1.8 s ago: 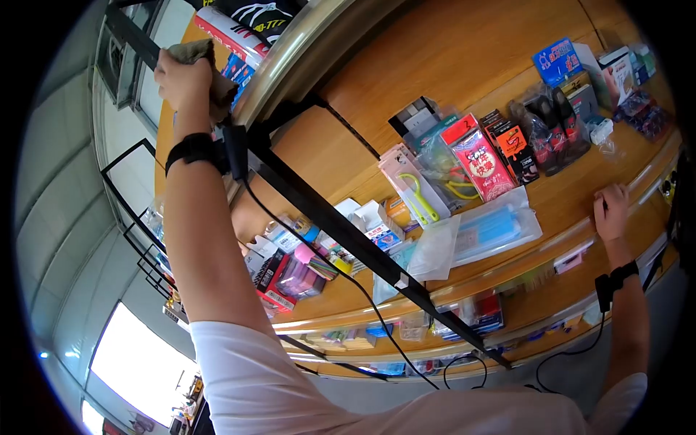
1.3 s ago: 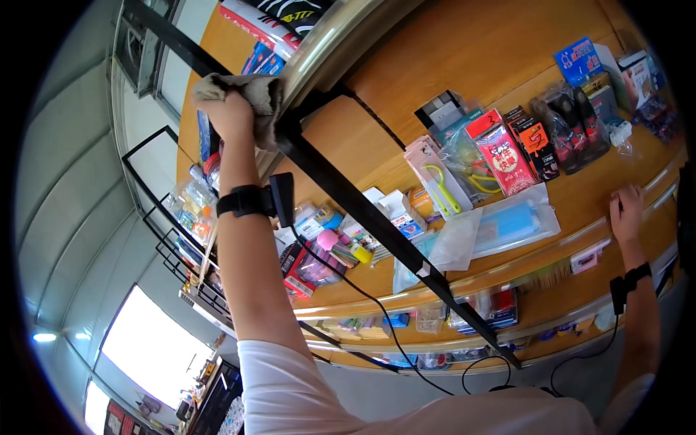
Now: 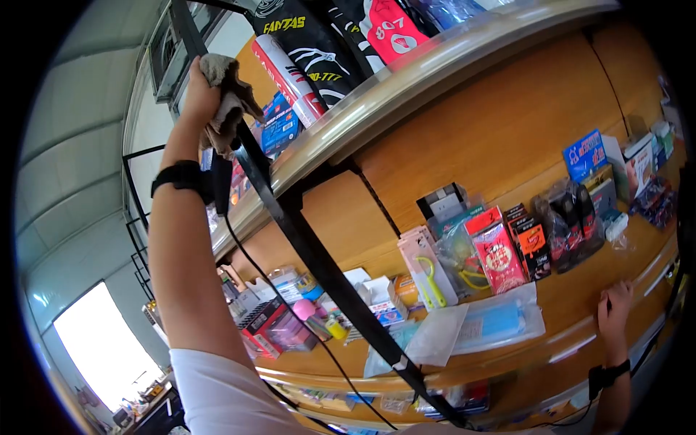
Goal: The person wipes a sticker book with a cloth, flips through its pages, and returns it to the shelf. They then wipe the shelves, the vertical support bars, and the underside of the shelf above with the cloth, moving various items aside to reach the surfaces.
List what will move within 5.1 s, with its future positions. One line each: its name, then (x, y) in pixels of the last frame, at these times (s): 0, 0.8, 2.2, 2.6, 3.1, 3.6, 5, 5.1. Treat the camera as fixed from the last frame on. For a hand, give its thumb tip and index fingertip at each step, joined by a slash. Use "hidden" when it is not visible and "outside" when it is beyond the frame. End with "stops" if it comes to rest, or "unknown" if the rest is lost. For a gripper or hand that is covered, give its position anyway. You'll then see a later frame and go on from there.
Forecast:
grey cleaning cloth: (226, 100) (227, 90) (426, 389) (435, 375) (440, 384) (513, 366) (671, 260) (676, 252)
left hand: (214, 82)/(197, 55) (220, 69)/(197, 53) (398, 391)/(375, 367) (421, 376)/(404, 353) (424, 375)/(397, 355) (419, 377)/(391, 376) (605, 284)/(600, 285) (639, 263)/(637, 254)
right hand: (607, 297)/(608, 299) (605, 297)/(606, 301) (424, 412)/(420, 384) (419, 402)/(427, 371) (431, 397)/(440, 370) (505, 382)/(514, 352) (670, 262)/(670, 235) (674, 254)/(674, 228)

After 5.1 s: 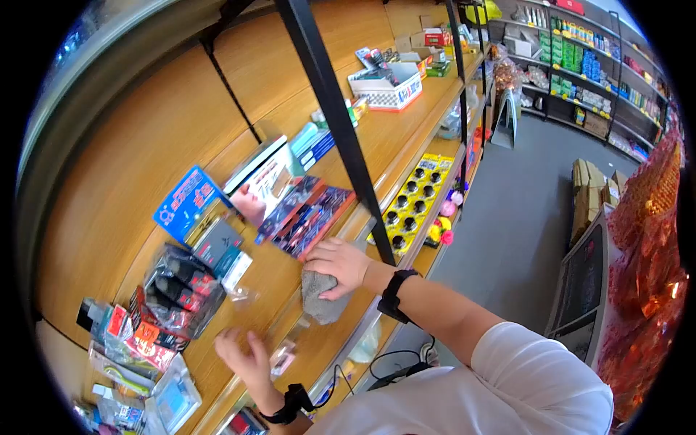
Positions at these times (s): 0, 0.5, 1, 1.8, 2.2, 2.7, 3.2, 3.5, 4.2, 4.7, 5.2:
grey cleaning cloth: (324, 291) (349, 248) (354, 246) (373, 124) (373, 173) (311, 94) (304, 76) (309, 85) (302, 98) (225, 95) (229, 84)
left hand: (249, 335)/(238, 331) (319, 274)/(313, 264) (340, 290)/(330, 276) (370, 205)/(348, 194) (382, 201)/(361, 189) (382, 191)/(352, 175) (383, 185)/(343, 171) (360, 150)/(308, 129) (283, 89)/(268, 79) (208, 81)/(189, 86) (180, 41)/(165, 45)
right hand: (323, 294)/(310, 267) (346, 251)/(337, 227) (345, 245)/(338, 230) (354, 123)/(353, 85) (357, 178)/(351, 142) (289, 53)/(295, 31) (284, 41)/(295, 18) (292, 64)/(310, 35) (338, 70)/(325, 63) (324, 137)/(325, 127) (326, 134)/(327, 122)

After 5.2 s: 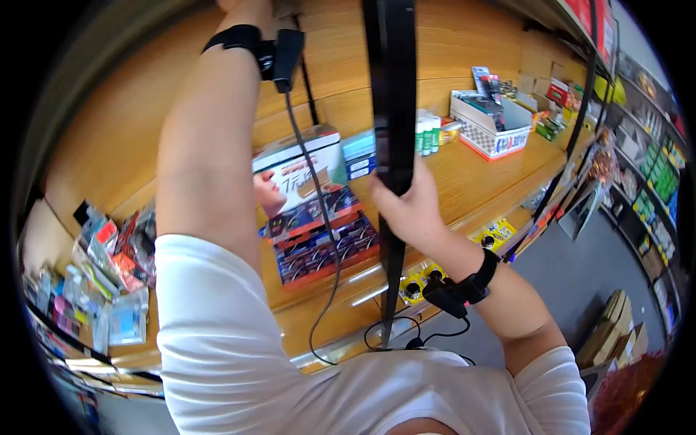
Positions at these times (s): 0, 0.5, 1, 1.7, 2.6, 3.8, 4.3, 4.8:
grey cleaning cloth: (290, 46) (303, 35) (297, 34) (295, 9) outside (321, 11) (311, 21) outside
left hand: outside outside outside outside (283, 9)/outside outside outside outside

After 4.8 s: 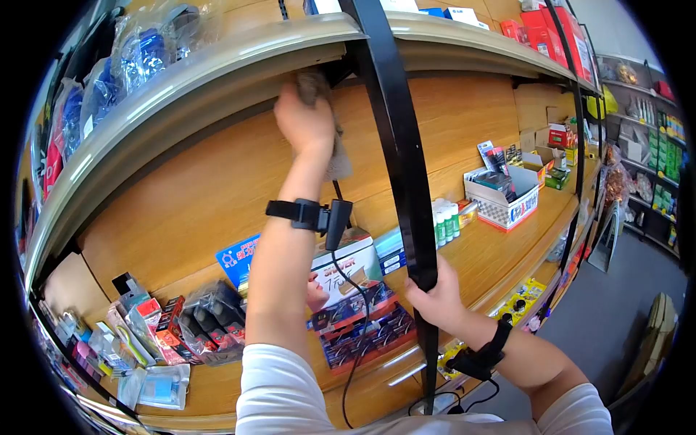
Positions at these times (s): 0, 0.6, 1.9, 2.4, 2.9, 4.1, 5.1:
grey cleaning cloth: (326, 117) (346, 126) (361, 96) (389, 206) (366, 143) (363, 133) (313, 323)
left hand: (316, 96)/(295, 81) (337, 91)/(315, 73) (360, 99)/(354, 58) (394, 232)/(395, 193) (368, 147)/(346, 114) (353, 99)/(339, 86) (287, 292)/(238, 270)
right hand: (406, 280)/(414, 266) (404, 283)/(411, 265) (406, 286)/(410, 264) (405, 284)/(410, 261) (407, 284)/(413, 262) (410, 297)/(411, 267) (414, 304)/(404, 271)

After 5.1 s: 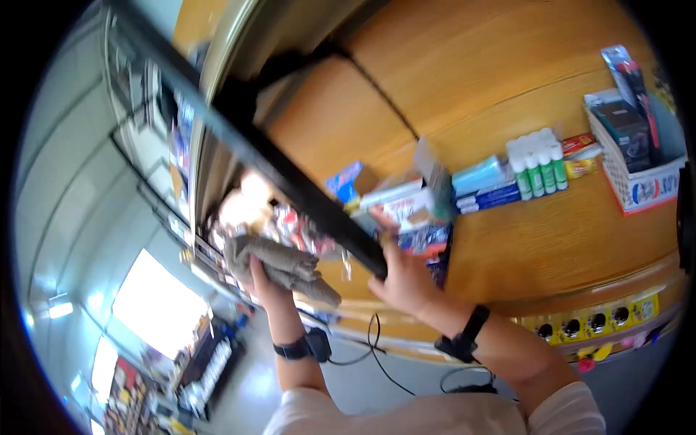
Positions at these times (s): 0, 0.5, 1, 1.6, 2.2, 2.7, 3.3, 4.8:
grey cleaning cloth: (281, 266) (338, 339) (342, 383) (389, 367) (353, 116) (265, 103) (303, 99) (343, 76)
left hand: (252, 254)/(242, 240) (335, 325)/(327, 319) (342, 384)/(340, 378) (350, 346)/(352, 347) (390, 260)/(388, 238) (394, 253)/(392, 252) (391, 252)/(391, 251) (388, 252)/(385, 252)
right hand: (373, 277)/(381, 244) (371, 275)/(380, 244) (353, 409)/(357, 343) (390, 380)/(405, 326) (322, 103)/(338, 71) (251, 103)/(266, 90) (274, 73)/(299, 71) (324, 61)/(332, 56)

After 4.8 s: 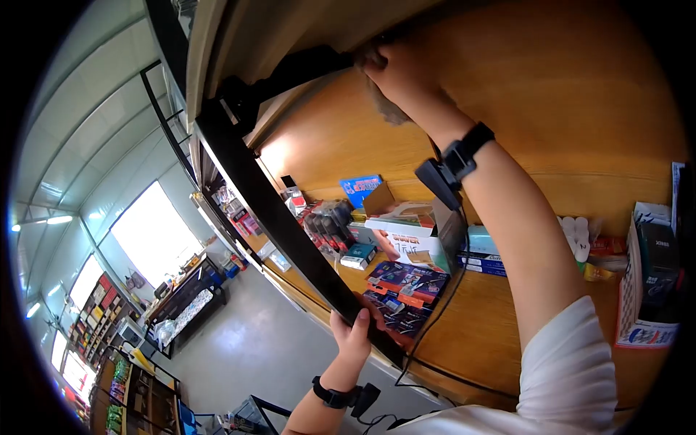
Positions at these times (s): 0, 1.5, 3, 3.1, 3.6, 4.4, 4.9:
grey cleaning cloth: (383, 89) (446, 128) (531, 427) outside hidden hidden hidden
left hand: (365, 309)/(364, 302) (364, 309)/(363, 299) (378, 318)/(366, 293) (376, 316)/(362, 289) unknown
right hand: (364, 66)/(376, 61) (418, 124)/(407, 117) (536, 422)/(570, 403) outside/(582, 427) unknown

